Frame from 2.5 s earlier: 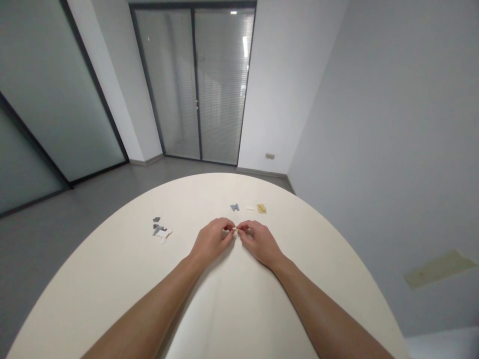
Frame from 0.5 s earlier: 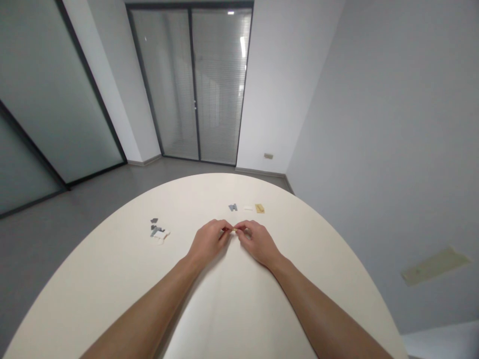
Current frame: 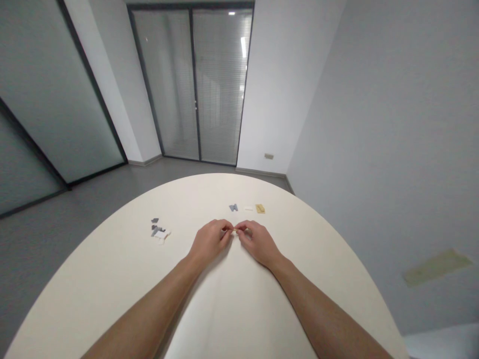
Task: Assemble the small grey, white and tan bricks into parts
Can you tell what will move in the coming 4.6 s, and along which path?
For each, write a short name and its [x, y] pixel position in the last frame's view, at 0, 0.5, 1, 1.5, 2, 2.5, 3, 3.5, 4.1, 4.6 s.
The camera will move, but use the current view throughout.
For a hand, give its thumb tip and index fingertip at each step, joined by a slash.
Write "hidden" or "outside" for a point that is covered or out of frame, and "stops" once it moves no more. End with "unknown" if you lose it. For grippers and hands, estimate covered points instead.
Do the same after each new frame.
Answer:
small tan brick: [234, 230] [234, 230] [234, 231] [234, 231] [234, 231] [235, 231] [234, 231] [239, 228] [260, 216] [260, 214]
right hand: [239, 232]/[234, 231] [239, 232]/[235, 232] [239, 233]/[235, 232] [238, 233]/[235, 232] [238, 234]/[235, 233] [238, 234]/[235, 232] [238, 233]/[235, 232] [242, 229]/[239, 229] [262, 219]/[261, 217] [261, 218]/[261, 217]

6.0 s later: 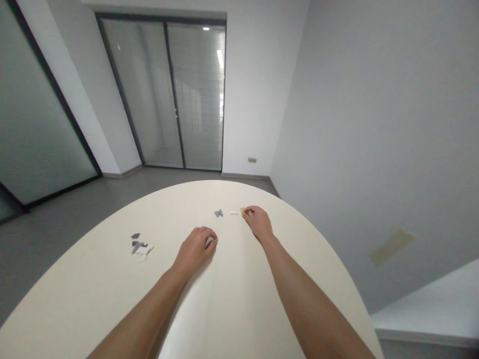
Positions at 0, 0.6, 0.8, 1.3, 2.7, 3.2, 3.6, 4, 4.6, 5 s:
small dark grey plate: [135, 235] [135, 235] [135, 235] [135, 235] hidden hidden [211, 231] [219, 231] stops
left hand: [215, 240]/[217, 241] [214, 240]/[217, 241] [211, 237]/[214, 236] [181, 228]/[167, 224] [166, 223]/[159, 230] [199, 233]/[204, 234] [209, 235]/[214, 230] [217, 233]/[219, 230] stops
right hand: [245, 214]/[244, 212] [244, 215]/[241, 214] [244, 215]/[243, 212] [245, 212]/[245, 209] [244, 215]/[245, 211] [229, 228]/[226, 227] [229, 231]/[224, 230] [222, 240]/[220, 231] [221, 234]/[217, 229] [221, 234]/[217, 228]

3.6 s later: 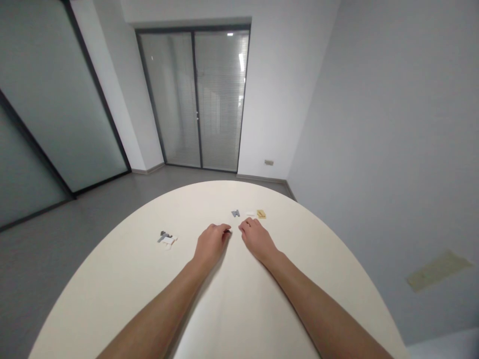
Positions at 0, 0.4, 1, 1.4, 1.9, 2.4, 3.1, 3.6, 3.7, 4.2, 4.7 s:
right hand: [244, 232]/[239, 230] [238, 239]/[236, 231] [237, 234]/[233, 228] [237, 234]/[233, 227] stops

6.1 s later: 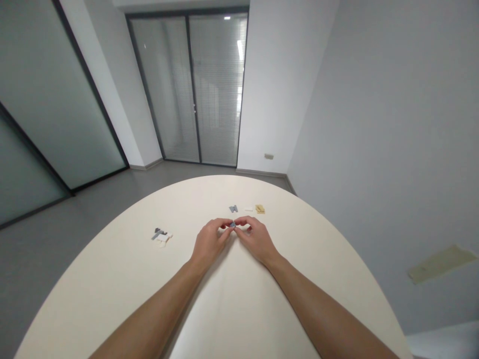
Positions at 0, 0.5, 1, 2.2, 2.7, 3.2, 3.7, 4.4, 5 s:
left hand: [231, 228]/[233, 223] [231, 227]/[233, 225] [231, 229]/[234, 226] [228, 227]/[232, 227] [229, 230]/[233, 227] [228, 232]/[233, 230] [227, 232]/[230, 231] [227, 231]/[229, 234] [224, 229]/[223, 222]

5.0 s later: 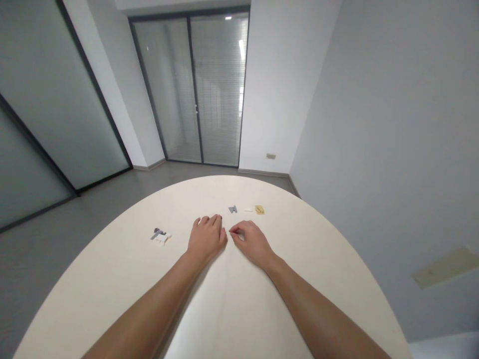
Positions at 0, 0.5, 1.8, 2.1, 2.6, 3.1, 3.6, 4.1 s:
left hand: [223, 229]/[223, 223] [222, 220]/[219, 211] [211, 228]/[211, 216] [212, 229]/[220, 212] [218, 235]/[223, 216] [217, 230]/[222, 224] [226, 236]/[232, 234] [225, 233]/[229, 230]

